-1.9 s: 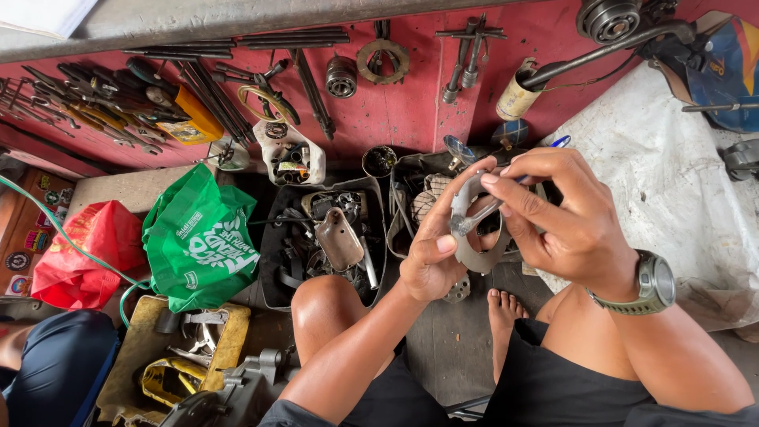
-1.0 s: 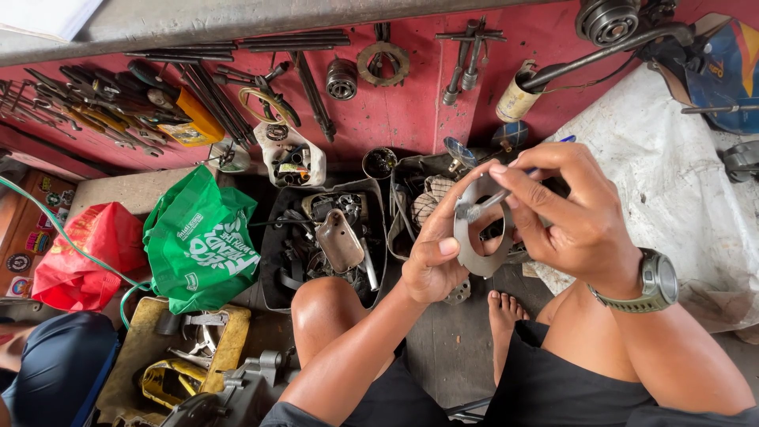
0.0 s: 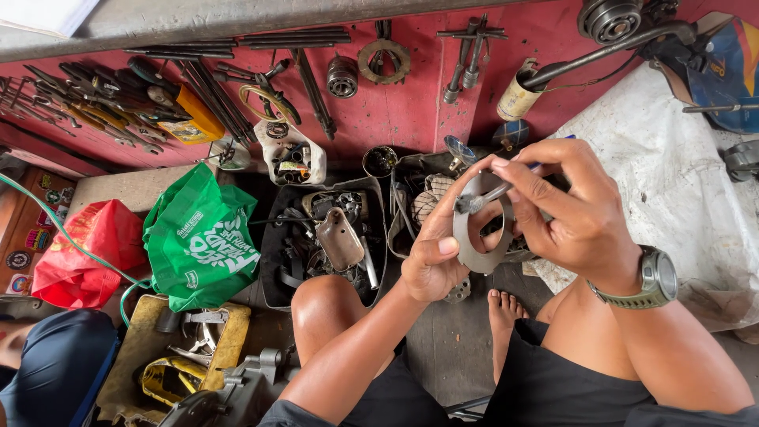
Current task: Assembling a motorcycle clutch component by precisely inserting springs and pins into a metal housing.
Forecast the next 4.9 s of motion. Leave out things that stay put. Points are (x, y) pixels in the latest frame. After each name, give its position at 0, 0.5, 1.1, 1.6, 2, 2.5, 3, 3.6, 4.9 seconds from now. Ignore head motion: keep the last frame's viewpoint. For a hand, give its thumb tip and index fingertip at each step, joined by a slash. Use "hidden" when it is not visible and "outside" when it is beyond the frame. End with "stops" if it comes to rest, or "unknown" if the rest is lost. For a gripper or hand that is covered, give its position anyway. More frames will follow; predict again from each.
left hand: (454, 247)/(487, 161) (451, 245)/(485, 157) (452, 244)/(487, 157) (450, 243)/(483, 157) (454, 247)/(483, 154) (455, 245)/(483, 153) (454, 223)/(481, 154) (449, 210)/(480, 152) (455, 220)/(489, 158)

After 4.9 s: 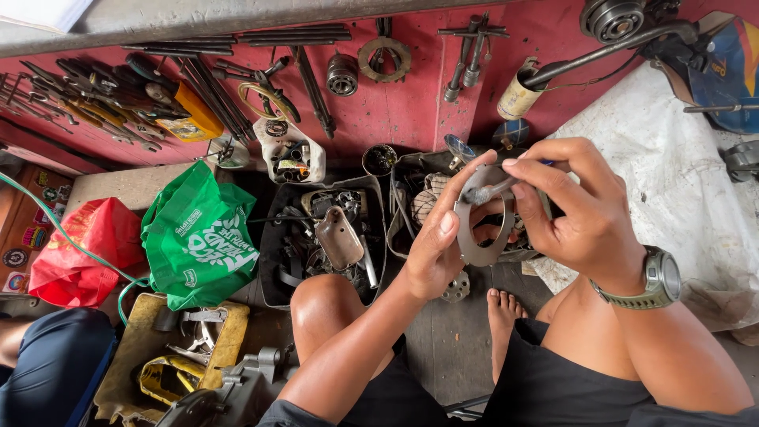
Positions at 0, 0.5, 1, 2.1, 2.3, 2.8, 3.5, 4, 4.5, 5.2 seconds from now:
left hand: (457, 219)/(491, 157) (458, 217)/(481, 153) (459, 216)/(479, 154) (450, 212)/(476, 151) (456, 223)/(479, 158) (451, 217)/(477, 155) (454, 223)/(478, 155) (453, 222)/(473, 152) (464, 231)/(481, 158) (445, 209)/(464, 149)
right hand: (519, 178)/(510, 166) (516, 183)/(505, 170) (514, 182)/(501, 166) (514, 185)/(505, 173) (524, 176)/(527, 163) (514, 189)/(510, 178) (516, 182)/(517, 172) (509, 190)/(510, 179) (517, 178)/(517, 164) (513, 188)/(505, 173)

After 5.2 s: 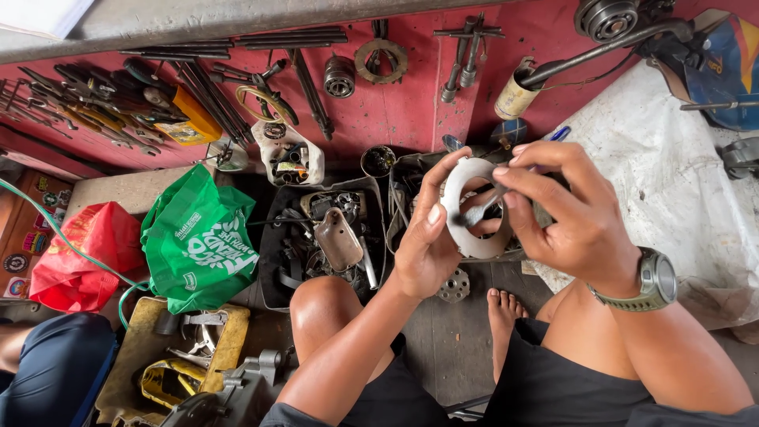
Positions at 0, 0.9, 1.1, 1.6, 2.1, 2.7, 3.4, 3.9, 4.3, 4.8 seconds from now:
blue-handled toothbrush: (512, 180) (513, 174) (508, 187) (515, 170) (497, 180) (496, 180) (493, 182) (492, 191) stops
left hand: (442, 211)/(461, 151) (445, 220)/(466, 151) (449, 218)/(467, 153) (457, 224)/(463, 152) (444, 216)/(446, 142) (444, 219)/(442, 142) (437, 224)/(439, 143) stops
right hand: (510, 189)/(501, 174) (517, 173)/(514, 160) (509, 189)/(502, 177) (519, 174)/(510, 160) (502, 190)/(495, 174) (507, 193)/(497, 173) (511, 194)/(504, 176) (513, 206)/(499, 183) stops

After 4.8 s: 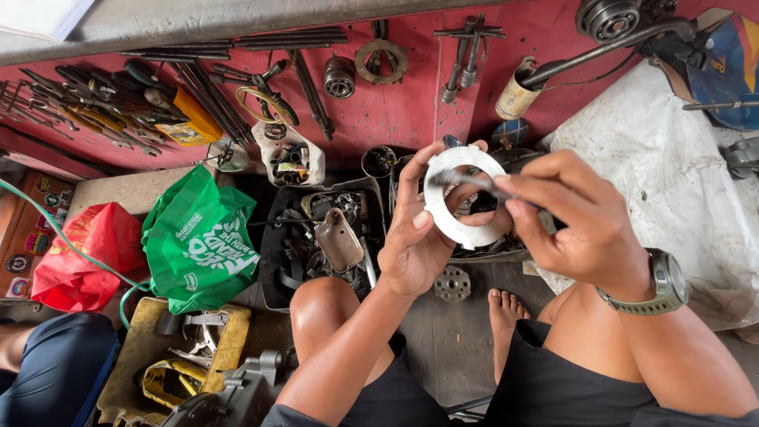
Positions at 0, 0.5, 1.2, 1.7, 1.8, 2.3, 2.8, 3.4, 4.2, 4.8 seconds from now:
flat metal clutch ring: (467, 196) (467, 193) (469, 189) (466, 181) (466, 180) (466, 177) (464, 180) (463, 181) (456, 180) (450, 175)
blue-handled toothbrush: (492, 187) (500, 176) (505, 171) (499, 176) (504, 170) (486, 195) (502, 179) (486, 190) (501, 171) (491, 190)
left hand: (432, 221)/(436, 141) (437, 224)/(433, 141) (442, 217)/(450, 141) (443, 191)/(441, 138) (444, 192)/(442, 139) (444, 191)/(441, 137) (445, 192)/(447, 142) (446, 190)/(454, 142) (443, 189)/(451, 146) (443, 196)/(457, 151)
right hand: (514, 200)/(503, 182) (517, 189)/(509, 171) (518, 182)/(509, 165) (514, 181)/(505, 170) (521, 177)/(512, 165) (502, 202)/(489, 187) (517, 184)/(510, 169) (502, 194)/(487, 177) (516, 182)/(503, 161) (506, 189)/(493, 173)

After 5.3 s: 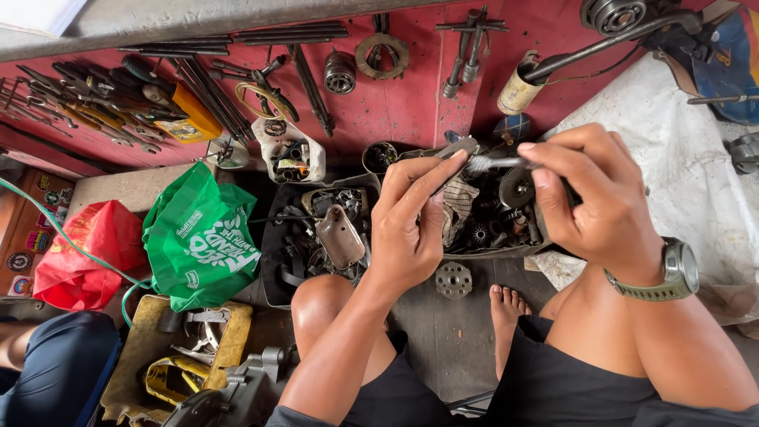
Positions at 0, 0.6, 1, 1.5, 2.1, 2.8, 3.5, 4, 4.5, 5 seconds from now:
flat metal clutch ring: (452, 165) (452, 167) (444, 172) (443, 177) (444, 184) (452, 197) (457, 203) (458, 203) stops
blue-handled toothbrush: (522, 161) (527, 160) (521, 168) (525, 166) (525, 168) (519, 178) (514, 191) (519, 187) (514, 186) (512, 188)
left hand: (438, 196)/(459, 159) (444, 206)/(464, 167) (457, 203)/(462, 168) (463, 202)/(459, 156) (458, 209)/(450, 151) (461, 222)/(459, 165) (465, 225)/(463, 174) (465, 227)/(465, 177) (466, 230)/(469, 177) (466, 229)/(465, 182)
right hand: (540, 168)/(525, 151) (534, 166)/(526, 150) (527, 172)/(522, 156) (532, 170)/(526, 157) (532, 175)/(523, 160) (524, 185)/(513, 173) (523, 199)/(509, 183) (527, 195)/(514, 181) (524, 194)/(509, 179) (518, 200)/(502, 189)

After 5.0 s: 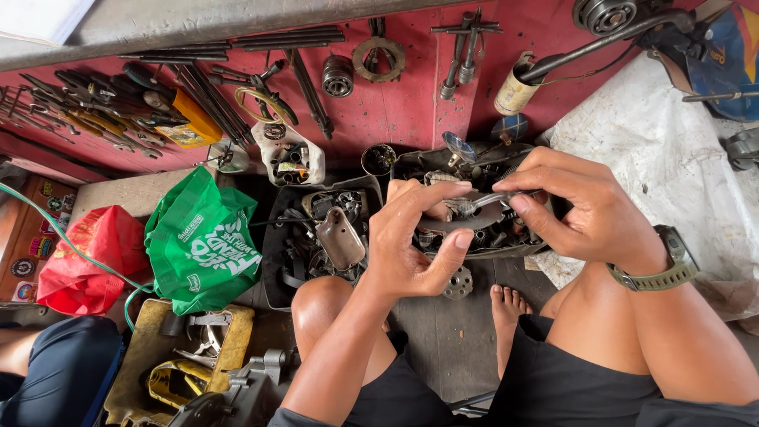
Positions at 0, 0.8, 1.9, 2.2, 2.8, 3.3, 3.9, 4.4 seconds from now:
flat metal clutch ring: (461, 211) (460, 215) (444, 209) (448, 204) (446, 200) (462, 211) (444, 211) (451, 217)
blue-handled toothbrush: (510, 193) (505, 199) (493, 197) (498, 189) (491, 191) (483, 210) (475, 219) (477, 213)
left hand: (465, 234)/(463, 188) (460, 227)/(460, 185) (434, 212)/(400, 172) (426, 211)/(403, 161) (427, 194)/(415, 161) (410, 196)/(433, 172) (399, 190)/(443, 145) (407, 189)/(445, 141)
right hand: (516, 204)/(500, 194) (508, 226)/(491, 194) (497, 214)/(487, 191) (502, 206)/(494, 179) (498, 210)/(491, 186) (483, 227)/(468, 206) (482, 230)/(462, 209) (482, 223)/(467, 202)

